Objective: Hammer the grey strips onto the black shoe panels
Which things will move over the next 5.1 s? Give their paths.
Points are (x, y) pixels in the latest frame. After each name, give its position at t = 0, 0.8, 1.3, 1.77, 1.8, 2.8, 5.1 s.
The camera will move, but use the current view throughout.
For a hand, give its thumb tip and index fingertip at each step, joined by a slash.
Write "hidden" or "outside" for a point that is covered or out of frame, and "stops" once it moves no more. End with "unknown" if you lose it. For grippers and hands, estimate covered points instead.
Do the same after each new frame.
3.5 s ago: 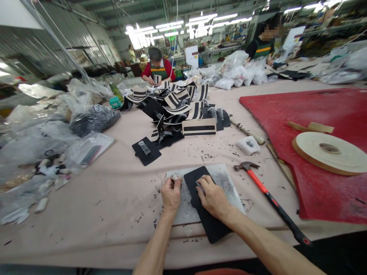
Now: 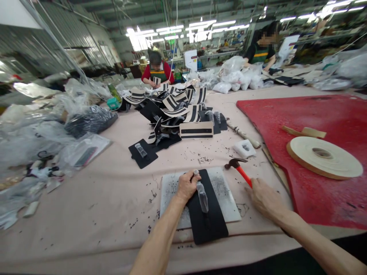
small white-wrapped punch tool: (196, 173) (162, 164) (193, 168) (199, 170) (199, 170) (203, 172) (172, 183)
black shoe panel with grey strip: (205, 206) (212, 191) (208, 204) (212, 204) (212, 204) (213, 205) hidden
left hand: (198, 176)/(200, 175) (167, 162)/(167, 164) (197, 168)/(196, 167) (202, 170)/(201, 169) (202, 170)/(202, 169) (205, 175)/(208, 175) (178, 181)/(178, 184)
right hand: (245, 184)/(247, 184) (215, 180)/(215, 177) (203, 195)/(204, 189) (208, 194)/(205, 189) (208, 194)/(205, 189) (243, 178)/(245, 187) unknown

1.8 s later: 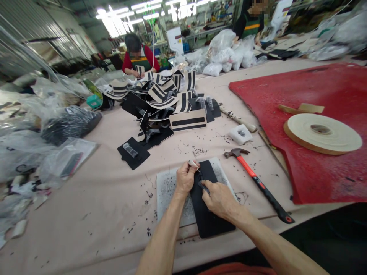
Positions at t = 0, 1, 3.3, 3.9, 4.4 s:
claw hammer with red and black handle: (256, 180) (248, 170) (253, 176) stops
small white-wrapped punch tool: (194, 165) (198, 167) (166, 183) (168, 182) (172, 178)
left hand: (196, 165)/(196, 164) (200, 170)/(203, 169) (171, 181)/(172, 183) (171, 180)/(174, 181) unknown
right hand: (205, 190)/(202, 183) (241, 170)/(244, 179) unknown

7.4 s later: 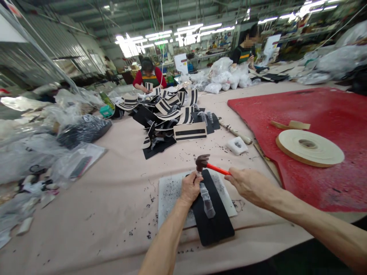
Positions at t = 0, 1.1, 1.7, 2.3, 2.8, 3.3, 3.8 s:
claw hammer with red and black handle: (232, 176) (259, 192) (259, 192) (259, 192) (259, 192) (258, 194) (235, 180)
small white-wrapped punch tool: (198, 174) (190, 171) (176, 170) (196, 168) (199, 169) (200, 171) (201, 173)
black shoe panel with grey strip: (211, 208) (211, 206) (213, 199) (213, 202) (215, 202) stops
left hand: (199, 176)/(202, 177) (196, 171)/(195, 173) (180, 168)/(179, 169) (199, 169)/(199, 169) (201, 171)/(202, 170) (203, 174)/(205, 173) (203, 175)/(206, 177)
right hand: (227, 172)/(234, 178) (206, 198)/(197, 200) (206, 184)/(209, 180) (205, 190)/(207, 185) (206, 191)/(207, 185) (252, 188)/(253, 190) (233, 176)/(239, 182)

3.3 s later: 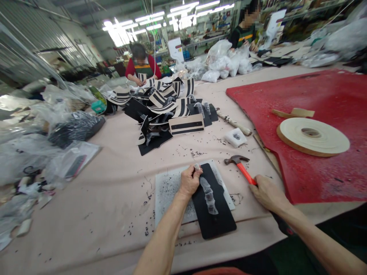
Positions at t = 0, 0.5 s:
claw hammer with red and black handle: (256, 188) (232, 176)
right hand: (250, 182)/(251, 184) (229, 173)/(236, 179)

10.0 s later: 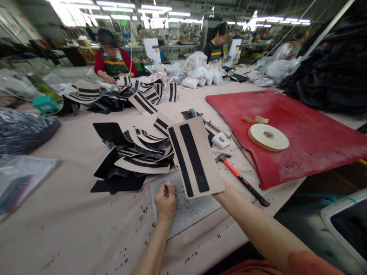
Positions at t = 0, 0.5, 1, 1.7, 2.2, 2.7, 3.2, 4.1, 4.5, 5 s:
claw hammer with red and black handle: (241, 178) (241, 178) (241, 178) (241, 178) (241, 178) (243, 179) (240, 166) (241, 172) (244, 179) (244, 179)
small white-wrapped punch tool: (167, 187) (167, 187) (168, 186) (189, 174) (191, 174) (195, 176) (194, 177) (196, 178) (194, 179) (158, 174)
black shoe panel with grey strip: hidden (196, 170) (203, 196) (205, 205) (205, 204) (208, 207) (208, 207) (208, 207) (207, 205) (202, 193)
left hand: (173, 185)/(172, 190) (174, 185)/(172, 191) (175, 185)/(173, 189) (193, 172)/(190, 171) (193, 174)/(192, 173) (197, 179)/(199, 177) (197, 180)/(200, 179) (198, 180)/(200, 179) (199, 179)/(199, 181) (165, 171)/(161, 172)

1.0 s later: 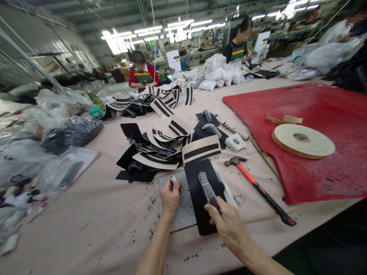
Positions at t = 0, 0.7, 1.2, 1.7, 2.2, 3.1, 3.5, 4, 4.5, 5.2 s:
claw hammer with red and black handle: (257, 186) (257, 186) (257, 186) (258, 185) (250, 168) (255, 177) (258, 185) stops
small white-wrapped punch tool: (173, 181) (194, 172) (196, 173) (199, 175) (199, 176) (200, 176) (199, 177) (161, 166) (194, 170) (200, 172)
black shoe panel with grey strip: (206, 196) (209, 206) (210, 205) (212, 208) (212, 208) (212, 208) (211, 206) (206, 192) (216, 207) (218, 207)
left hand: (179, 180)/(178, 184) (198, 171)/(196, 170) (198, 172)/(197, 172) (202, 177)/(203, 176) (202, 179)/(205, 178) (203, 179)/(205, 178) (204, 178)/(204, 180) (166, 164)/(164, 165) (199, 171)/(198, 169) (202, 171)/(202, 172)
right hand: (207, 203)/(209, 212) (209, 204)/(210, 218) (208, 204)/(211, 217) (251, 185)/(252, 182) (246, 170)/(248, 179) (250, 176)/(254, 183) (217, 208)/(207, 207) (215, 185)/(214, 183) (207, 191)/(207, 183) (208, 193)/(208, 188)

